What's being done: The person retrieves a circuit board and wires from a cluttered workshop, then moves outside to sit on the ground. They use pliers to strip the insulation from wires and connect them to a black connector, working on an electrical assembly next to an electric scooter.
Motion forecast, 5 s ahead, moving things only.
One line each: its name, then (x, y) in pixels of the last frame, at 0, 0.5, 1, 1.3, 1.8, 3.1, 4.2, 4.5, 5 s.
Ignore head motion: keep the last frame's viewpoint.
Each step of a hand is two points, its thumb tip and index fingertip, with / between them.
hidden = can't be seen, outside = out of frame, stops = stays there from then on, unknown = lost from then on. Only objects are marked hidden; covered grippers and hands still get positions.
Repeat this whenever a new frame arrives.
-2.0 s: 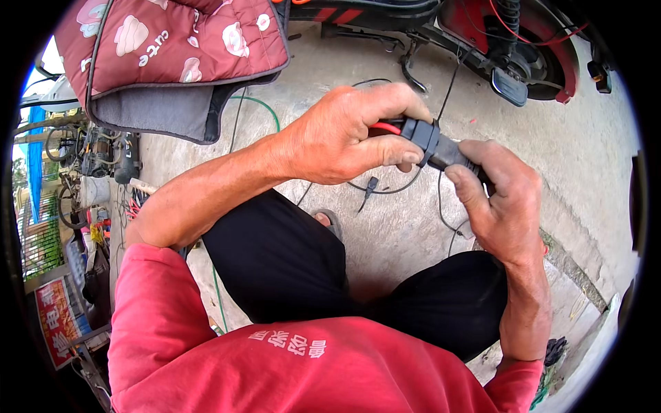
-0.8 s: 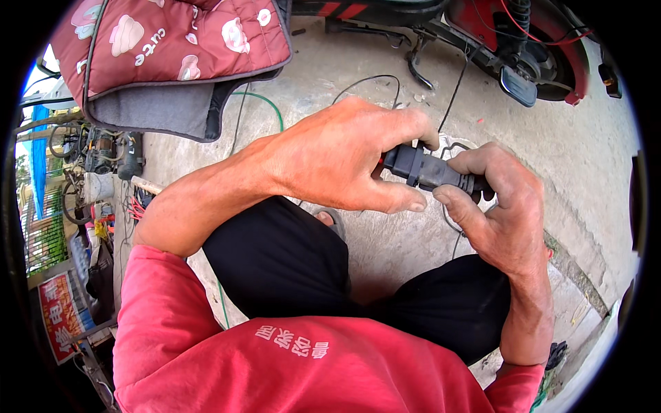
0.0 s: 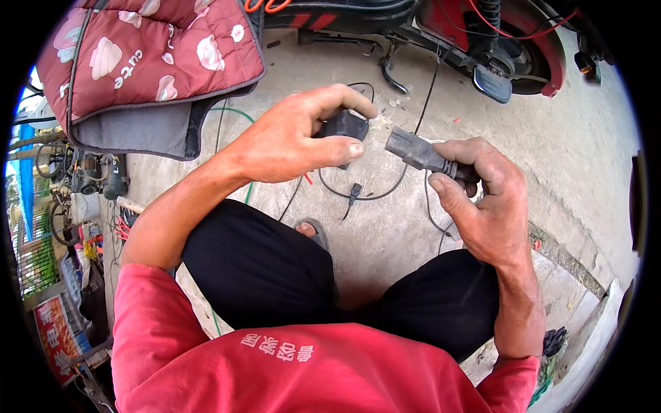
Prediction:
black socket connector with red wire: (345, 128) (372, 154) (325, 130) hidden hidden hidden hidden hidden hidden
black cable with grey plug: (421, 153) (430, 156) (450, 131) (470, 122) (449, 137) (403, 68) (452, 101) (458, 98) (460, 128)
circuit board with wires: hidden hidden (482, 247) (482, 247) (482, 247) (482, 247) (498, 250) (495, 251) (485, 247)
left hand: (358, 154)/(366, 119) (374, 192)/(393, 131) (336, 160)/(340, 125) (275, 203)/(269, 189) (318, 133)/(322, 103) (316, 81)/(314, 67) (424, 96)/(418, 107) (434, 100)/(431, 114) (444, 127)/(440, 118)
right hand: (442, 179)/(442, 153) (446, 187)/(451, 161) (477, 156)/(457, 148) (506, 136)/(470, 148) (483, 134)/(445, 152) (497, 130)/(485, 131) (500, 132)/(488, 138) (504, 133)/(489, 139) (488, 142)/(480, 152)

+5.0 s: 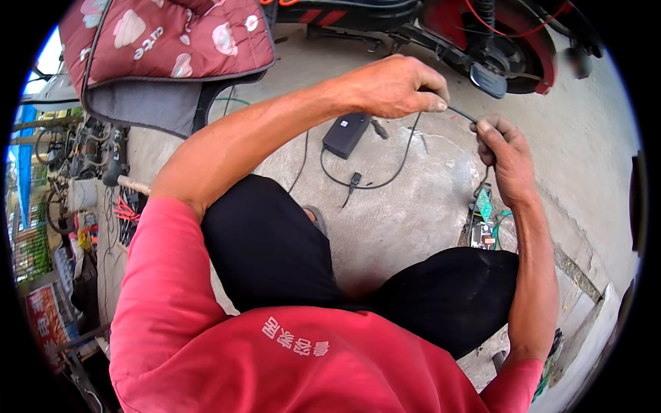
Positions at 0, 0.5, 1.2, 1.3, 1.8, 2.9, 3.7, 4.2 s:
black cable with grey plug: (454, 109) (452, 110) (562, 91) (566, 92) (525, 51) (468, 98) (465, 97) (457, 108)
black charger brick with cords: (346, 134) (346, 134) (346, 134) (346, 134) (346, 134) (340, 121) (342, 121) (350, 133)
circuit board with wires: (482, 222) (474, 222) (488, 225) (488, 226) (478, 204) (460, 196) (455, 193) (470, 192)
left hand: (440, 107)/(436, 101) (305, 52)/(306, 52) (322, 50)/(327, 51) (324, 54)/(328, 55) (375, 113)/(377, 114) (333, 133)/(334, 111) (307, 117)/(343, 116) (342, 153)/(337, 123)
right hand: (481, 122)/(474, 133) (495, 125)/(490, 136) (608, 160)/(595, 149) (612, 162)/(599, 149) (618, 152)/(594, 127) (549, 138)/(532, 137) (537, 128)/(521, 128) (521, 129)/(513, 135)

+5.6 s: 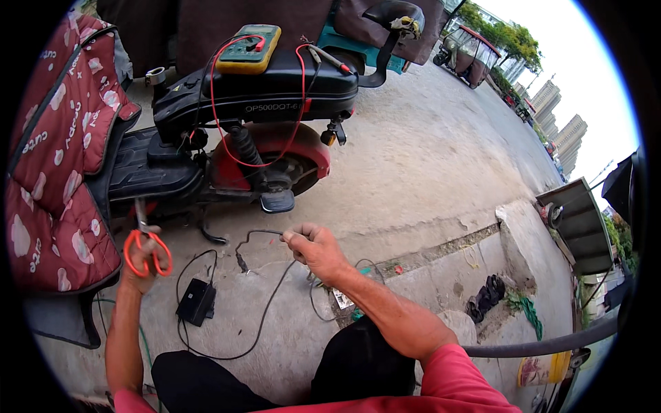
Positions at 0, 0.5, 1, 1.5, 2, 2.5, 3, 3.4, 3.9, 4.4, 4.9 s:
black cable with grey plug: (258, 231) (261, 213) (256, 231) (253, 228) (250, 245) (247, 261) (247, 261) (239, 264) (225, 256) (238, 249) (239, 254)
orange-handled scissors: (145, 240) (231, 282) (241, 275) (235, 279) (233, 286) (192, 310) (193, 331) (184, 348) (181, 342) (170, 256) (204, 234)
circuit board with wires: (346, 294) (319, 290) (319, 292) (315, 294) (315, 295) (333, 287) stops
left hand: (155, 244)/(158, 227) (248, 300)/(261, 267) (258, 288)/(266, 250) (254, 286)/(254, 265) (252, 293)/(255, 277) (208, 324)/(206, 303) (209, 347)/(205, 330) (204, 365)/(200, 352) (201, 359)/(198, 342) (207, 284)/(202, 231) (233, 252)/(221, 203)
right hand: (287, 235)/(285, 242) (288, 227)/(282, 230) (280, 236)/(279, 244) (275, 245)/(278, 253) (284, 242)/(289, 251) (374, 267)/(379, 271) (300, 237)/(302, 234) (271, 259)/(269, 255) (260, 252)/(257, 247) (251, 235)/(247, 239) (264, 246)/(263, 252)

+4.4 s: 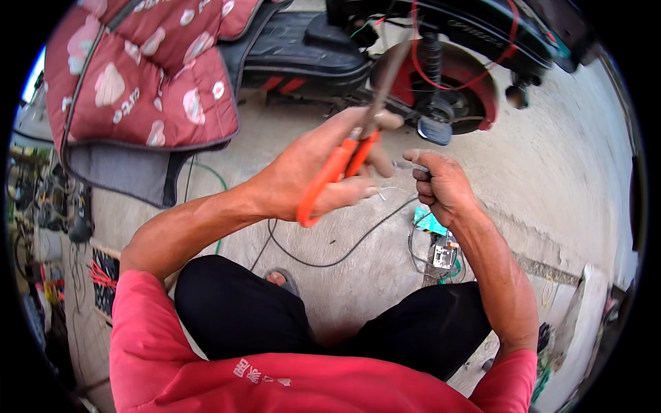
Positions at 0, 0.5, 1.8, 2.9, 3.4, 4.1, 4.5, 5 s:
black cable with grey plug: (411, 166) (434, 175) (479, 198) (540, 170) (543, 171) (547, 179) (543, 168) (540, 183)
orange-handled scissors: (358, 139) (440, 162) (483, 217) (477, 210) (467, 209) (460, 211) (461, 216) (450, 212)
left hand: (368, 191)/(389, 128) (420, 170)/(431, 108) (445, 206)/(465, 158) (409, 205)/(441, 159) (404, 206)/(435, 161) (400, 207)/(431, 164) (400, 209)/(430, 168) (396, 208)/(421, 170)
right hand: (419, 158)/(410, 159) (430, 176)/(423, 181) (479, 175)/(464, 188) (534, 172)/(516, 161) (532, 174)/(513, 159) (529, 171)/(516, 159) (525, 175)/(513, 162) (520, 173)/(508, 169)

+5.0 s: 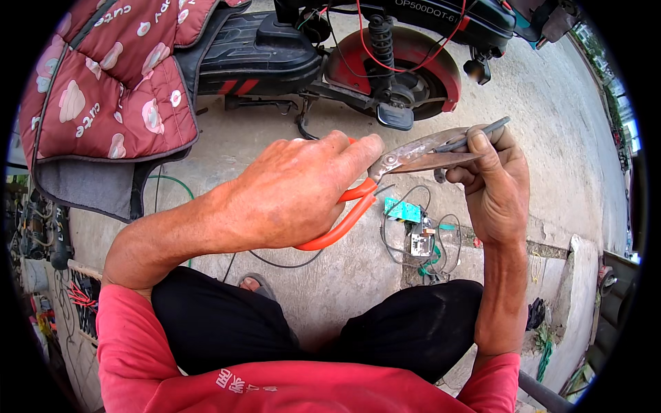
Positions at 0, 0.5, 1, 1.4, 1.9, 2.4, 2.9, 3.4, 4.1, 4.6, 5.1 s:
black cable with grey plug: (496, 124) (485, 110) (477, 114) (474, 109) (451, 127) (426, 120) (434, 126) (425, 114) (411, 144) (398, 161) (394, 151)
orange-handled scissors: (382, 167) (377, 166) (365, 163) (364, 163) (346, 164) (231, 64) (221, 53) (209, 58) stops
left hand: (347, 189)/(369, 146) (337, 187)/(359, 147) (325, 183)/(345, 146) (323, 183)/(338, 150) (338, 179)/(345, 150) (228, 69)/(214, 65) (221, 46)/(213, 44) (369, 170)/(375, 158) (378, 167)/(383, 162) (376, 166)/(378, 162) (368, 171)/(377, 156)
right hand: (480, 133)/(467, 134) (477, 129)/(463, 137) (476, 122)/(455, 131) (471, 120)/(450, 131) (493, 116)/(479, 121) (452, 126)/(441, 138) (441, 134)/(427, 150) (425, 132)/(412, 149) (417, 144)/(406, 165) (394, 175)/(394, 188) (393, 168)/(395, 184)

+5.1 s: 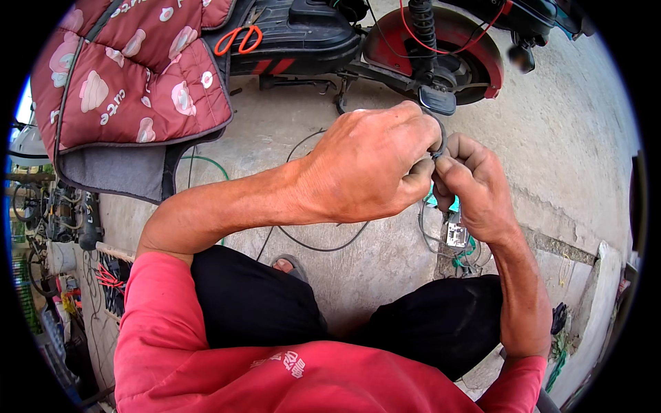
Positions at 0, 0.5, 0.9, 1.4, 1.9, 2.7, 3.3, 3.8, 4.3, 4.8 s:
black cable with grey plug: (442, 139) (434, 173) (425, 204) (421, 208) (418, 211) (412, 214) (403, 193) (422, 183) (426, 188) (429, 200)
left hand: (415, 159)/(425, 144) (415, 151)/(417, 149) (398, 187)/(407, 181) (382, 198)/(398, 190) (392, 192)/(403, 182) (377, 206)/(376, 198) (368, 182)/(380, 179) (402, 157)/(421, 163) (394, 155)/(420, 175) (400, 175)/(420, 190)
right hand: (441, 157)/(441, 174) (435, 152)/(433, 172) (432, 198)/(439, 213) (427, 221)/(434, 234) (421, 190)/(423, 218) (417, 221)/(432, 238) (421, 208)/(422, 225) (433, 207)/(416, 209) (439, 221)/(422, 219) (454, 226)/(429, 226)

